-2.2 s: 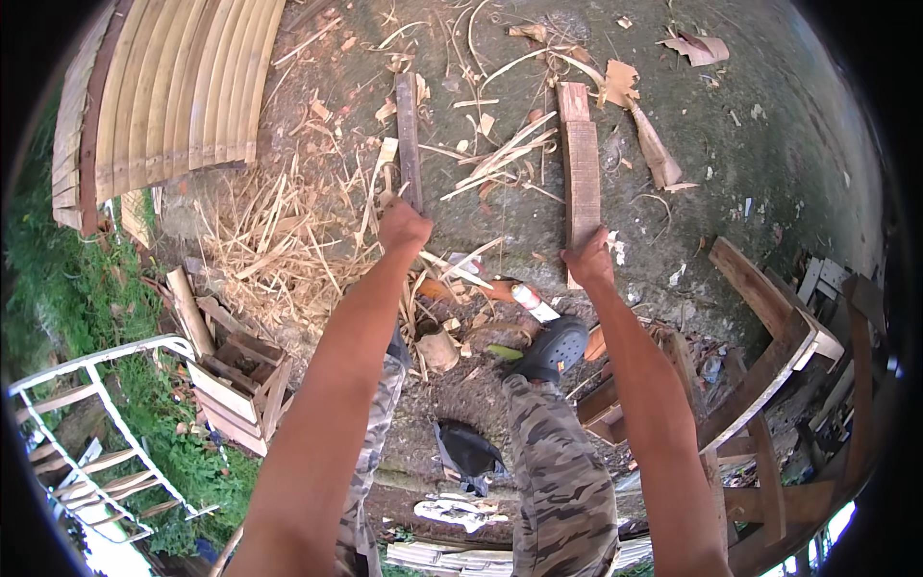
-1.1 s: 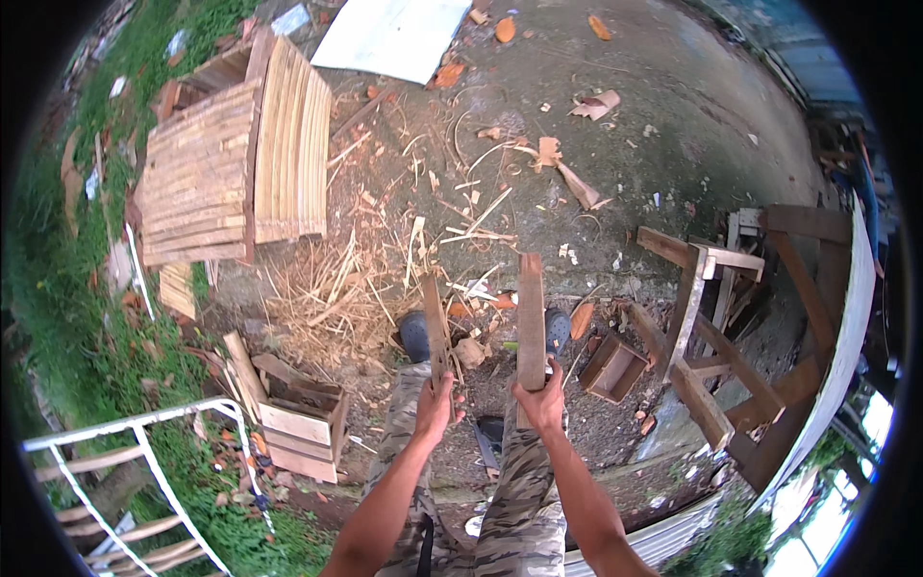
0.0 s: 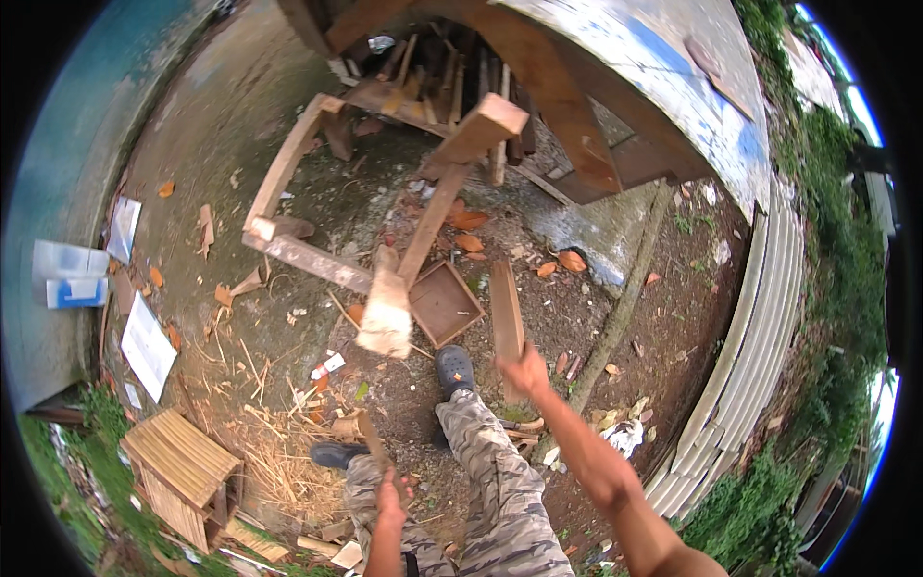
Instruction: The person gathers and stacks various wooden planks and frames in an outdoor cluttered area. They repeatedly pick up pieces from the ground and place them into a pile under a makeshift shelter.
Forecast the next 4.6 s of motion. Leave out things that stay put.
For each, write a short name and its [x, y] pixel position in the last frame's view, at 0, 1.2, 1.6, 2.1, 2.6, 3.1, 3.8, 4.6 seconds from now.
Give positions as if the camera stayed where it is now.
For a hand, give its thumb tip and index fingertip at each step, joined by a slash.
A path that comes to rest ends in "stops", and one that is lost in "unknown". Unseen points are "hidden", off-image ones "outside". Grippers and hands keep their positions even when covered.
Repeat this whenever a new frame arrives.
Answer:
broken wooden chair frame: [378, 224] [378, 224] [366, 254] [397, 327] [508, 349] [672, 341] [710, 199] [694, 213]
left hand: [388, 467]/[396, 473] [338, 321]/[394, 305] [352, 356]/[384, 344] [312, 488]/[353, 478] [409, 502]/[437, 503] [668, 395]/[656, 409] [731, 217]/[702, 226] [570, 448]/[565, 451]
right hand: [494, 363]/[522, 348] [513, 84]/[513, 111] [481, 157]/[481, 169] [559, 355]/[545, 335] [670, 457]/[649, 436] [735, 433]/[713, 427] [758, 250]/[750, 247] [649, 313]/[646, 308]

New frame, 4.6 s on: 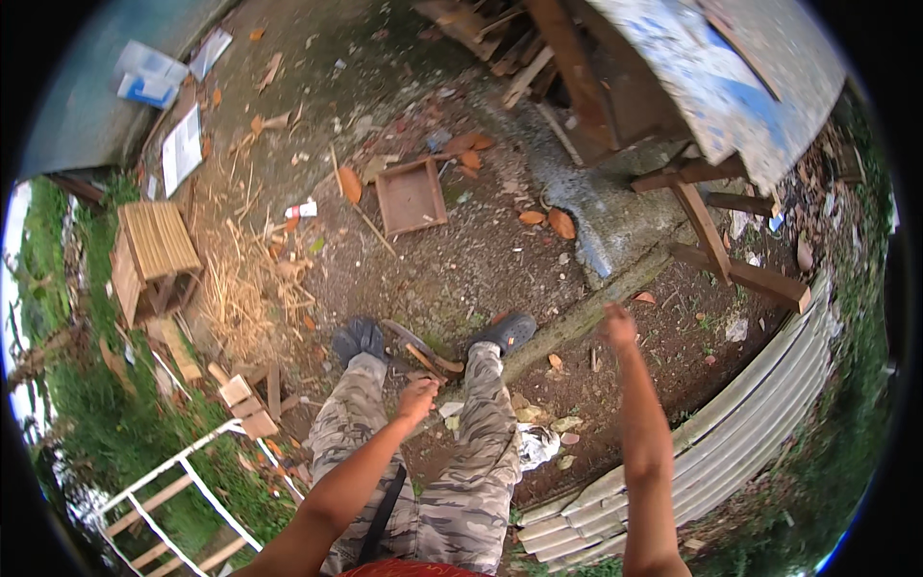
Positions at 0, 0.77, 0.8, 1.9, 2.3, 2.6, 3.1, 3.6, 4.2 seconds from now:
small wooden drawer: [411, 198] [411, 198] [411, 198] [404, 179] [455, 51] [521, 39] [497, 57] [472, 78] hidden
left hand: [437, 382]/[437, 386] [333, 372]/[343, 376] [335, 368]/[344, 372] [379, 248]/[384, 256] [381, 242]/[386, 251] [384, 240]/[389, 250] [395, 246]/[402, 252] [338, 284]/[349, 286] [301, 296]/[311, 292]
right hand: [606, 305]/[609, 304] [416, 291]/[427, 292] [420, 282]/[431, 284] [435, 219]/[444, 216] [494, 101]/[493, 112] [565, 77]/[555, 88] [443, 222]/[444, 229] [400, 227]/[408, 226] [297, 262]/[295, 256]

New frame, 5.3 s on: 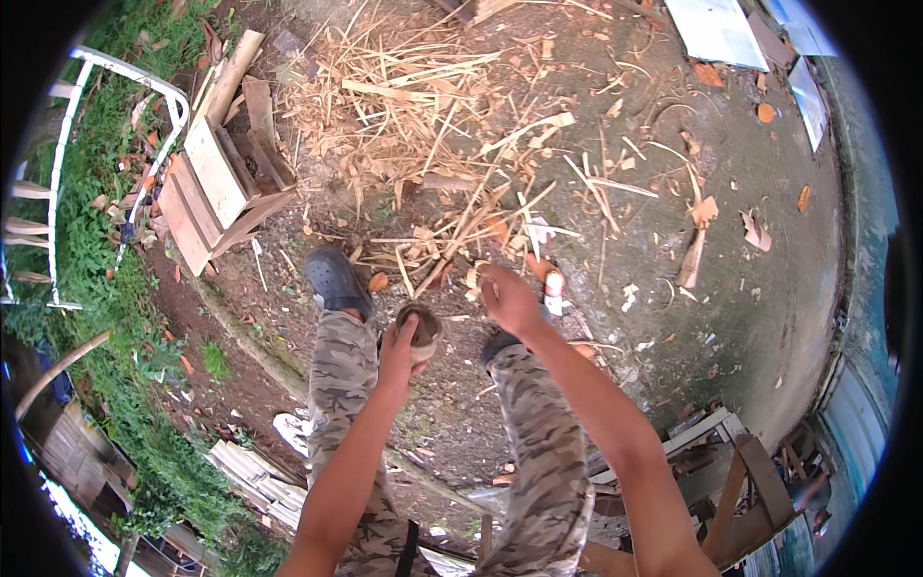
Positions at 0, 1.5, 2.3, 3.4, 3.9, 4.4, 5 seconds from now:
short bamboo cup: [418, 330] [367, 302] [303, 314] [178, 351] [148, 243] [129, 130] [160, 55]
bamboo stick and offcut: hidden [452, 259] [468, 236] [198, 122] [335, 107] hidden hidden
left hand: [415, 317]/[414, 321] [362, 292]/[371, 297] [296, 304]/[312, 308] [172, 350]/[204, 350] [143, 247]/[173, 257] [123, 132]/[157, 150] [156, 58]/[187, 84]
right hand: [482, 284]/[479, 265] [464, 258]/[465, 249] [443, 287]/[454, 273] [191, 135]/[200, 135] [324, 106]/[331, 109] unknown

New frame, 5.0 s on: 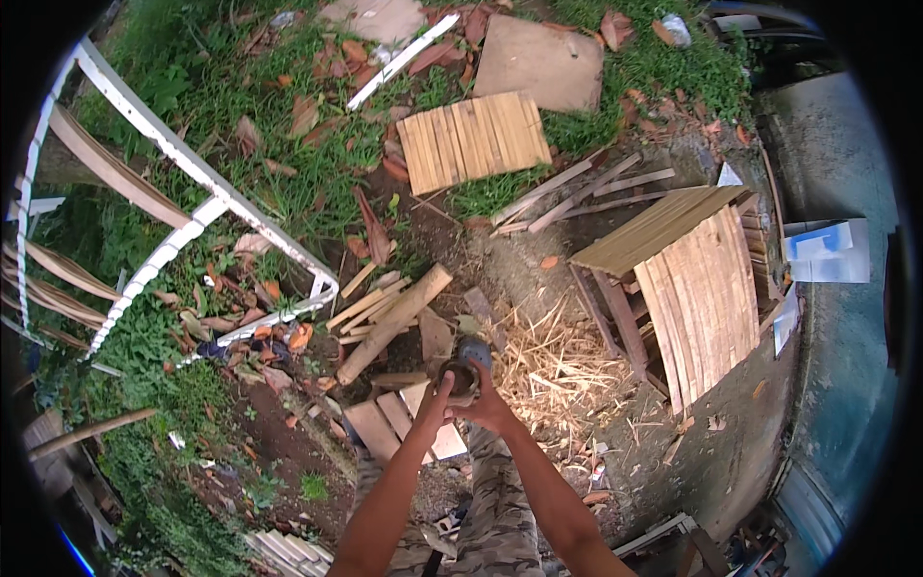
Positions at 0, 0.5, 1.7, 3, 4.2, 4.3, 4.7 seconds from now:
short bamboo cup: [460, 382] [471, 358] hidden hidden hidden hidden hidden
bundle of bamboo slats: [361, 306] [361, 306] [381, 331] [387, 338] [469, 372] [471, 364] [480, 355]
left hand: [445, 373]/[447, 378] [416, 385]/[407, 384] [381, 333]/[379, 328] [369, 300]/[364, 293] [376, 292]/[376, 280] [374, 290]/[376, 278] [371, 291]/[365, 279]
right hand: [447, 411]/[468, 360] [486, 335]/[481, 342] [407, 325]/[408, 319] [408, 335]/[405, 325] [438, 389]/[441, 396] [439, 385]/[443, 392] [446, 381]/[451, 388]

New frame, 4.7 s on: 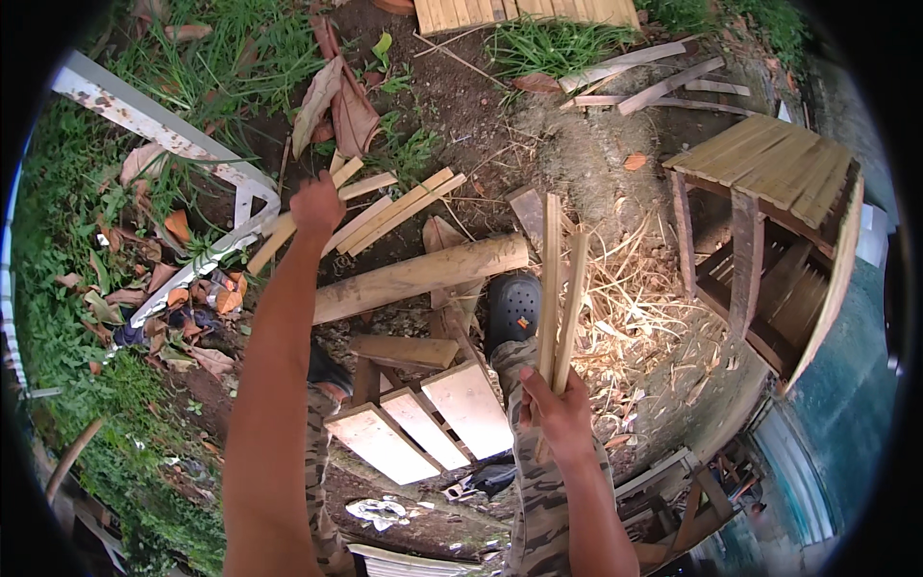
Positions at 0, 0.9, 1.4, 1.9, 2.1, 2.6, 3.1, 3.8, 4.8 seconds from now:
bundle of bamboo slats: [560, 310] [405, 472] [550, 562] [587, 551] [610, 533] [638, 516] [641, 498] [648, 497] hidden
left hand: [337, 201]/[324, 183] [222, 499]/[222, 487] [564, 553]/[549, 556] [592, 552]/[585, 542] [616, 531]/[608, 523] [647, 512]/[639, 506] [639, 507]/[630, 496] [629, 507]/[620, 500] [582, 521]/[576, 514]
right hand: [524, 373]/[529, 381] [391, 540]/[402, 523] [551, 572]/[543, 558] [585, 566]/[578, 550] [612, 548]/[602, 531] [638, 527]/[634, 516] [642, 498]/[635, 496] [650, 497]/[644, 497] [589, 505]/[586, 502]

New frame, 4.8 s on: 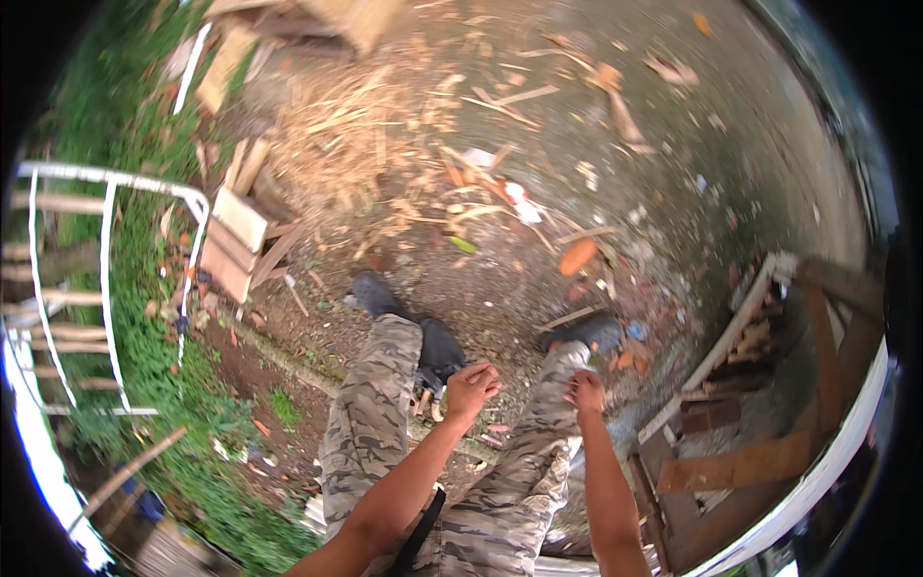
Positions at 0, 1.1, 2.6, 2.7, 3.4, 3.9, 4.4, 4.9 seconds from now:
slatted wooden stool: [241, 242] [243, 251] [625, 442] [625, 443] [622, 427] stops
left hand: [490, 368]/[487, 363] [235, 281]/[253, 291] [612, 408]/[627, 384] [612, 406]/[630, 384] [520, 406]/[510, 387] [344, 360]/[345, 361] [261, 336]/[263, 337] [224, 290]/[230, 292]
right hand: [575, 374]/[572, 372] [268, 226]/[291, 226] [588, 462]/[571, 453] [588, 458]/[572, 450] [536, 426]/[527, 428] [406, 353]/[410, 351] [270, 293]/[282, 292] [255, 194]/[269, 194]

